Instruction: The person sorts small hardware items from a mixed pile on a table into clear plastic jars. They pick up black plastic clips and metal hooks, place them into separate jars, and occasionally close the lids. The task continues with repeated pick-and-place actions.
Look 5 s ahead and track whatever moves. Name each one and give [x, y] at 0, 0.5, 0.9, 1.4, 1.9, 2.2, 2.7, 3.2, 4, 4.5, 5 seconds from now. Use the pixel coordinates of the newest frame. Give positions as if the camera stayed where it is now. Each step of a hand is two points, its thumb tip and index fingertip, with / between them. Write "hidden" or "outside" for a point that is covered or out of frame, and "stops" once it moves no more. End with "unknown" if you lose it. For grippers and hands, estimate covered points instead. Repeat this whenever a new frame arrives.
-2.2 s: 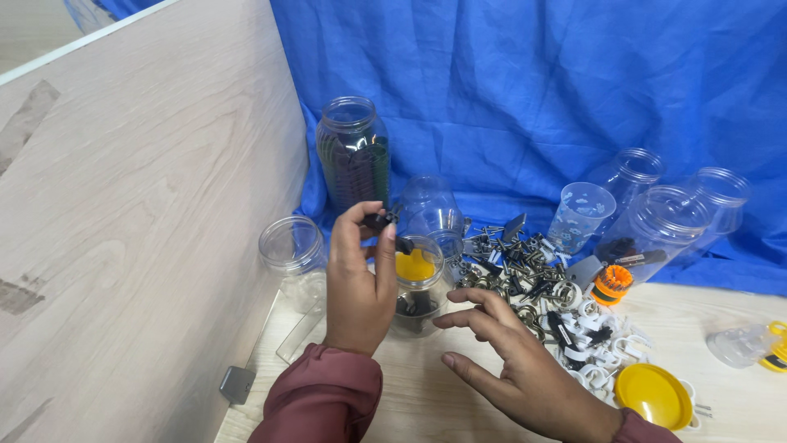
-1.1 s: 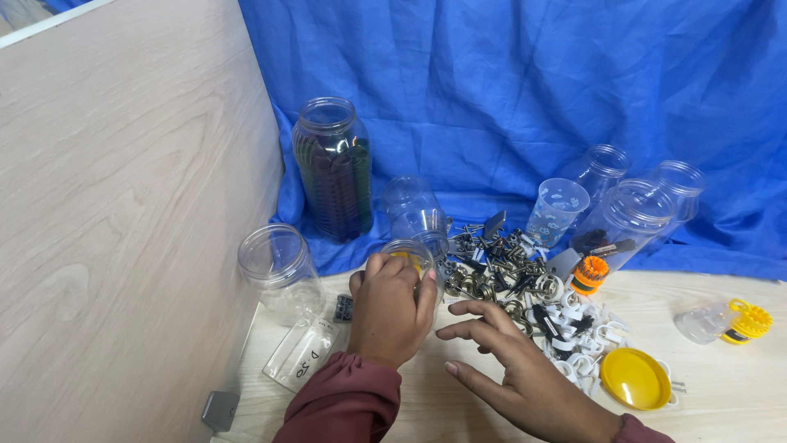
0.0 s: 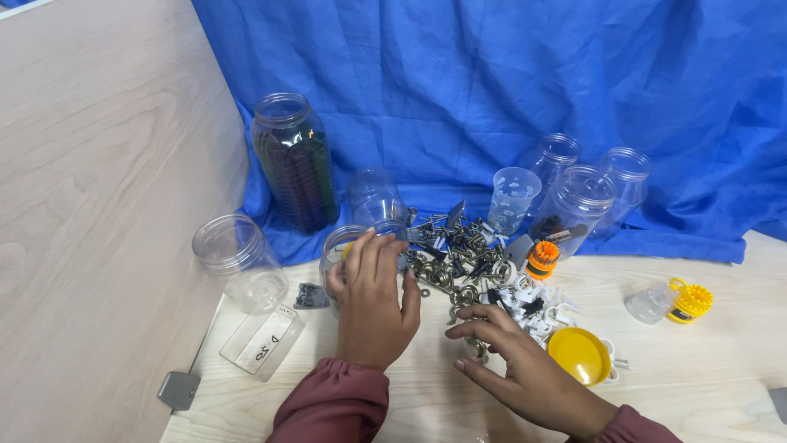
long black plastic clip: [497, 300] [497, 300] [497, 300] [491, 304] [494, 317] [492, 312] [481, 278] [450, 252] [359, 274] [323, 257] [307, 236]
left hand: [409, 276]/[402, 246] [429, 306]/[431, 285] [427, 310]/[431, 294] [420, 313]/[425, 302] [431, 314]/[438, 305] [433, 314]/[441, 306] [440, 316]/[445, 309] [440, 298]/[446, 290] [394, 306]/[384, 298] [376, 293]/[363, 288] [348, 258]/[336, 222]
right hand: [462, 368]/[451, 339] [490, 355]/[482, 320] [483, 351]/[479, 319] [475, 345]/[483, 306] [482, 342]/[492, 309] [483, 339]/[493, 313] [471, 329]/[486, 290] [453, 325]/[460, 271] [393, 351]/[393, 284] [367, 330]/[365, 270] [363, 309]/[364, 254]

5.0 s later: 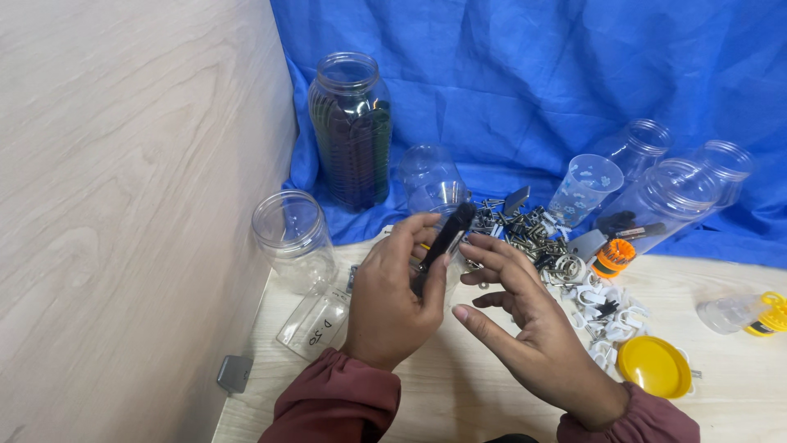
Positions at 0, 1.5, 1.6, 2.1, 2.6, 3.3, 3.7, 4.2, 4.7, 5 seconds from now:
long black plastic clip: [444, 245] [417, 228] [415, 238] hidden hidden hidden hidden hidden hidden hidden
left hand: [445, 258]/[435, 217] [431, 242]/[413, 198] [428, 244]/[414, 200] [429, 247]/[416, 201] [438, 248]/[423, 206] [440, 245]/[434, 210] [440, 246]/[437, 214] [439, 243]/[441, 222] [438, 240]/[442, 220] [435, 252]/[445, 220]
right hand: [460, 317]/[461, 254] [452, 272]/[451, 243] [450, 271]/[449, 247] [494, 269]/[497, 247] [502, 300]/[508, 281] [577, 351]/[595, 329] [590, 364]/[626, 345] [590, 358]/[621, 344] stops

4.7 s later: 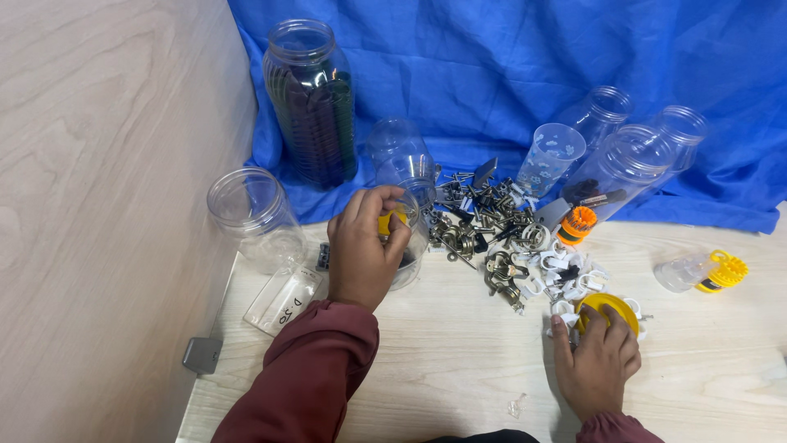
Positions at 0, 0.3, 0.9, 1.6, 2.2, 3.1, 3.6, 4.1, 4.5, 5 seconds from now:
left hand: [397, 217]/[400, 197] [395, 230]/[404, 196] [403, 211]/[414, 177] [480, 265]/[483, 259] [454, 268]/[456, 266] [468, 282]/[471, 271] [466, 290]/[478, 264] [465, 283]/[461, 253] [466, 298]/[457, 259] [467, 329]/[460, 256]
right hand: [555, 323]/[588, 311] [557, 323]/[590, 310] [554, 320]/[593, 308] [535, 256]/[558, 235] [470, 251]/[467, 242] [464, 253]/[463, 231] [454, 250]/[453, 225] [457, 247]/[455, 224] [466, 233]/[471, 227] [473, 240]/[464, 225]

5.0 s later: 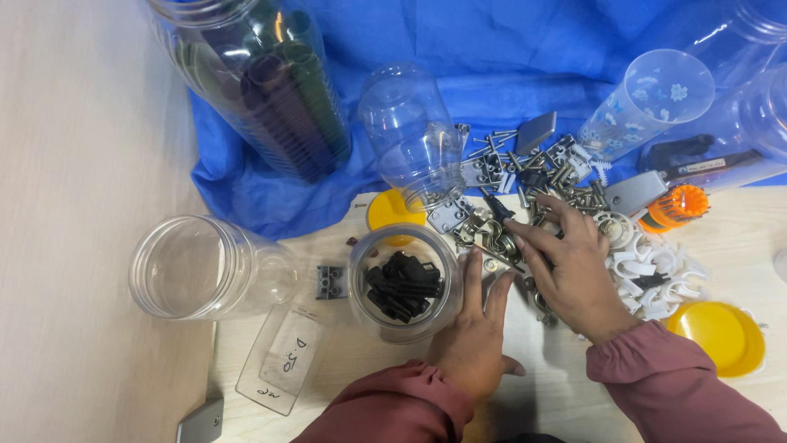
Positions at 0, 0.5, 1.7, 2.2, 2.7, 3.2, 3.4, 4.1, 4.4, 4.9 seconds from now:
black plastic clip with screw: [498, 208] [496, 209] [515, 240] [525, 248] [514, 256] [586, 275] [581, 289] [490, 297] [429, 336] hidden
left hand: [524, 374]/[507, 271] [520, 379]/[504, 276] [523, 370]/[513, 289] [523, 367]/[512, 279] [516, 347]/[513, 271] [583, 353]/[571, 317] [591, 385]/[590, 370] [407, 375]/[391, 356] [400, 377]/[405, 358] [393, 347]/[417, 332]
right hand: [524, 249]/[509, 226] [520, 249]/[500, 217] [521, 276]/[515, 253] [532, 286]/[523, 263] [519, 310]/[518, 277] [592, 325]/[608, 277] [613, 331]/[627, 301] [492, 340]/[506, 300] [456, 384]/[452, 362] [471, 363]/[463, 333]

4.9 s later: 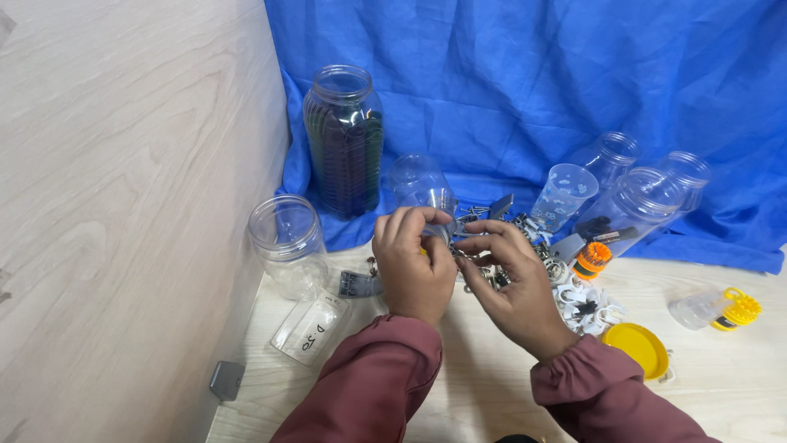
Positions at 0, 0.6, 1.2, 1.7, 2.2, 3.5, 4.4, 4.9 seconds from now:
tall clear plastic jar: [627, 214] [624, 211] [643, 184] [543, 236] [533, 237] [594, 243] [657, 216] [636, 217]
bunch of black plastic pieces with a labelled strip: [601, 231] [603, 228] [616, 204] [578, 241] [560, 288] [574, 303] [642, 264] [616, 250]
left hand: [428, 235]/[443, 222] [479, 233]/[496, 236] [526, 235]/[532, 226] [581, 240]/[490, 181] [583, 231]/[524, 173] [575, 236]/[506, 202] [641, 338]/[625, 340] [628, 367]/[636, 367]
right hand: [464, 264]/[461, 248] [629, 202]/[669, 180] [641, 179]/[670, 175] [612, 214]/[598, 228] [599, 249]/[546, 262] [634, 252]/[567, 253] [628, 224]/[669, 229] [617, 214]/[661, 224]

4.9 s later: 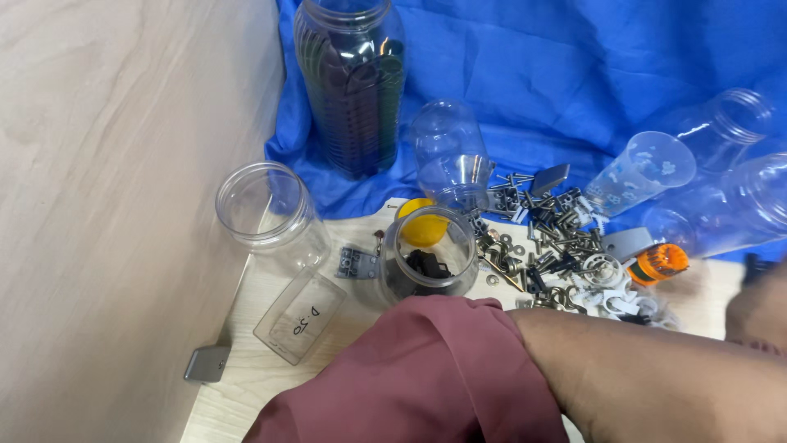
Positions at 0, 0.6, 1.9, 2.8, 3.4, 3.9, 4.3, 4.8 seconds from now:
bunch of black plastic pieces with a labelled strip: [683, 248] [635, 219] [526, 231] [465, 263] [447, 264] [440, 255] [434, 259] [419, 311]
left hand: outside outside [631, 342]/[651, 320] [421, 252]/[433, 233] [436, 264]/[432, 242] [414, 260]/[415, 247] [406, 258]/[413, 245] [411, 267]/[406, 235]
right hand: [701, 209]/[761, 224] [650, 209]/[659, 202] [514, 259]/[543, 211] [468, 307]/[462, 269] [455, 278]/[453, 233] [433, 286]/[432, 243] [423, 292]/[467, 198] [439, 292]/[439, 270]

